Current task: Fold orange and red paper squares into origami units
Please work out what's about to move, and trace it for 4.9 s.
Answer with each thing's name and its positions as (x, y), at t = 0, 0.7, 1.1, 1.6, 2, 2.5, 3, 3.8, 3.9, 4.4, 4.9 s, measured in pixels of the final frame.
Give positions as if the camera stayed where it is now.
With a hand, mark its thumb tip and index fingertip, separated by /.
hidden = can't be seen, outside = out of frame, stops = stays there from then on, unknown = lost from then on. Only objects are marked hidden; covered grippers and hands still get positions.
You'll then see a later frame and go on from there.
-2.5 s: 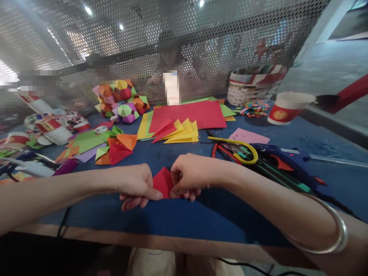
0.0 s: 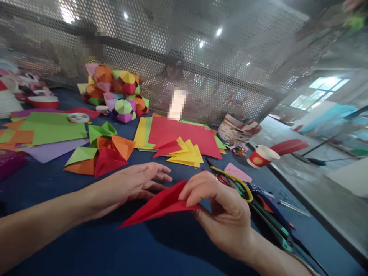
red folded paper triangle: (163, 205) (172, 193) (168, 189) (173, 192) (171, 196) (173, 209) (163, 185) (153, 184) (150, 183) (148, 183) (146, 187)
left hand: (163, 163)/(169, 174) (172, 196)/(155, 190) (167, 183)/(156, 190) (167, 186)/(171, 176) (171, 193)/(171, 171) (176, 221)/(172, 191) (172, 191)/(167, 184) (174, 181)/(165, 177) (171, 179)/(163, 175) (171, 180)/(161, 182) (171, 184)/(162, 186)
right hand: (186, 199)/(188, 212) (189, 167)/(185, 169) (173, 180)/(179, 191) (169, 191)/(187, 197) (171, 188)/(182, 202) (169, 192)/(174, 197) (169, 190)/(182, 192) (178, 180)/(186, 190) (182, 174)/(187, 186) (230, 175)/(230, 184) (235, 192)/(226, 179)

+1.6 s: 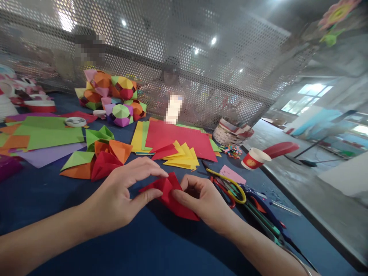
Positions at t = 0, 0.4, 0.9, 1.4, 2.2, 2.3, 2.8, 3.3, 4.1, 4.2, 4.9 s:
red folded paper triangle: (169, 194) (168, 198) (170, 210) (159, 188) (150, 186) (147, 186) (145, 186) (143, 189) (134, 181) (133, 180) (127, 175)
scissors with red and yellow handles: (223, 184) (223, 184) (223, 184) (223, 184) (223, 184) (223, 184) (219, 183) (218, 180) (213, 174) (205, 174) (195, 192)
left hand: (164, 188)/(168, 178) (168, 195)/(168, 174) (172, 223)/(169, 193) (169, 193)/(164, 187) (170, 183)/(162, 179) (167, 181)/(160, 178) (167, 182)/(158, 185) (167, 186)/(158, 189) (157, 178)/(153, 180) (155, 176)/(152, 179) (147, 175)/(148, 173)
right hand: (165, 193)/(183, 199) (167, 190)/(178, 204) (166, 195)/(171, 199) (165, 192)/(178, 194) (174, 182)/(181, 192) (178, 177)/(182, 188) (223, 177)/(224, 186) (229, 194)/(221, 181) (201, 171)/(190, 169) (192, 176)/(185, 169) (172, 212)/(184, 203)

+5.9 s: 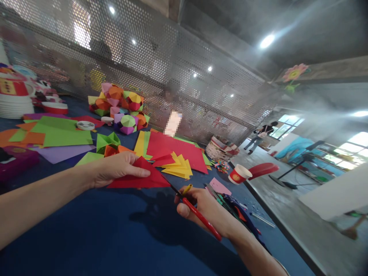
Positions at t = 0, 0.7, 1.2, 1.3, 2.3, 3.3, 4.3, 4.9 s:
red folded paper triangle: (141, 176) (142, 177) (141, 177) (141, 177) (143, 186) (144, 187) (146, 193) (146, 194)
scissors with red and yellow handles: (187, 200) (186, 202) (185, 202) (185, 202) (181, 203) (182, 206) stops
left hand: (160, 177)/(153, 177) (159, 179)/(152, 177) (157, 177)/(151, 178) (157, 177)/(152, 178) (160, 185)/(157, 186) (161, 186)/(157, 187) (164, 192)/(160, 190) (164, 193)/(161, 192)
right hand: (167, 211)/(179, 211) (166, 216)/(180, 214) (164, 214)/(184, 209) (164, 214)/(184, 208) (161, 218)/(174, 201) (160, 210)/(185, 214) (157, 219)/(175, 203) (158, 214)/(178, 208)

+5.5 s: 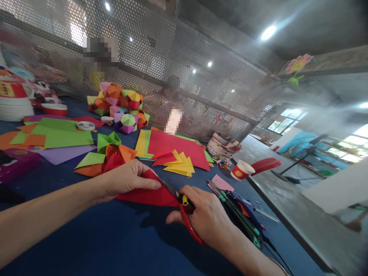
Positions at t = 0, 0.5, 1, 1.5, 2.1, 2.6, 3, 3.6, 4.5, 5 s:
red folded paper triangle: (148, 193) (150, 196) (149, 198) (149, 198) (149, 199) (150, 199) (150, 203) (150, 204) (149, 204) (151, 207)
left hand: (167, 189)/(164, 190) (167, 195)/(167, 191) (167, 198)/(165, 196) (167, 198)/(167, 196) (169, 199)/(167, 196) (168, 200)/(167, 198) (166, 203)/(167, 201) (170, 204)/(168, 202) (169, 205)/(168, 204) (170, 207)/(167, 209)
right hand: (161, 216)/(180, 204) (159, 220)/(180, 201) (158, 219)/(178, 203) (158, 221)/(178, 205) (159, 220)/(179, 208) (156, 229)/(179, 204) (153, 230)/(178, 204) (154, 225)/(177, 207) (154, 226)/(178, 207) (151, 229)/(177, 206)

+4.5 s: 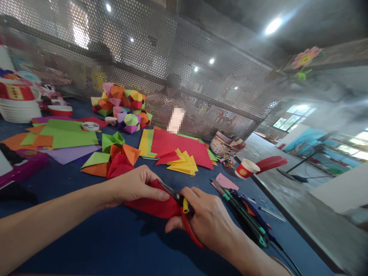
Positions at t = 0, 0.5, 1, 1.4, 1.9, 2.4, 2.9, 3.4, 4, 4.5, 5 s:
red folded paper triangle: (154, 202) (156, 205) (155, 205) (155, 204) (153, 185) (154, 187) (154, 190) (150, 179) stops
scissors with red and yellow handles: (184, 209) (183, 209) (184, 210) (186, 207) (210, 194) (214, 193) (220, 193) (208, 191) (218, 186) (204, 193) (202, 204)
left hand: (174, 203)/(172, 203) (175, 205)/(172, 207) (175, 207)/(174, 205) (176, 206)/(173, 204) (173, 179)/(164, 181) (175, 180)/(166, 182) (179, 194)/(171, 191) (170, 179)/(163, 180) (171, 177)/(163, 177) (171, 184)/(164, 184) (168, 184)/(161, 185)
right hand: (159, 224)/(182, 206) (156, 227)/(181, 205) (160, 221)/(180, 206) (163, 215)/(182, 201) (202, 189)/(210, 190) (188, 182)/(184, 185) (177, 192)/(180, 201) (206, 192)/(209, 192) (221, 190)/(218, 179) (187, 201)/(189, 197) (192, 216)/(198, 218)

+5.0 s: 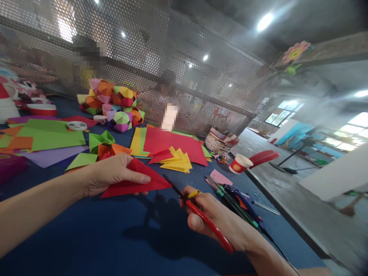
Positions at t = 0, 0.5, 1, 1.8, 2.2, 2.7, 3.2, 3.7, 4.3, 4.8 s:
red folded paper triangle: (136, 180) (137, 181) (137, 181) (136, 181) (137, 182) (137, 187) (138, 192) (138, 193) (138, 194) (138, 196)
scissors with red and yellow handles: (191, 204) (190, 206) (190, 207) (188, 207) (188, 207) (187, 210) (184, 212) stops
left hand: (157, 184)/(151, 185) (157, 184)/(152, 186) (157, 186)/(152, 187) (157, 187)/(150, 188) (157, 187)/(151, 189) (159, 189)/(154, 194) (159, 193)/(161, 190) (159, 194)/(162, 191) (159, 196)/(162, 193) (158, 200)/(158, 199)
right hand: (181, 217)/(190, 217) (176, 222)/(193, 220) (170, 228)/(191, 218) (167, 225)/(189, 218) (177, 219)/(187, 217) (163, 238)/(184, 216) (160, 238)/(180, 216) (159, 230)/(183, 217) (170, 225)/(184, 220) (172, 219)/(185, 219)

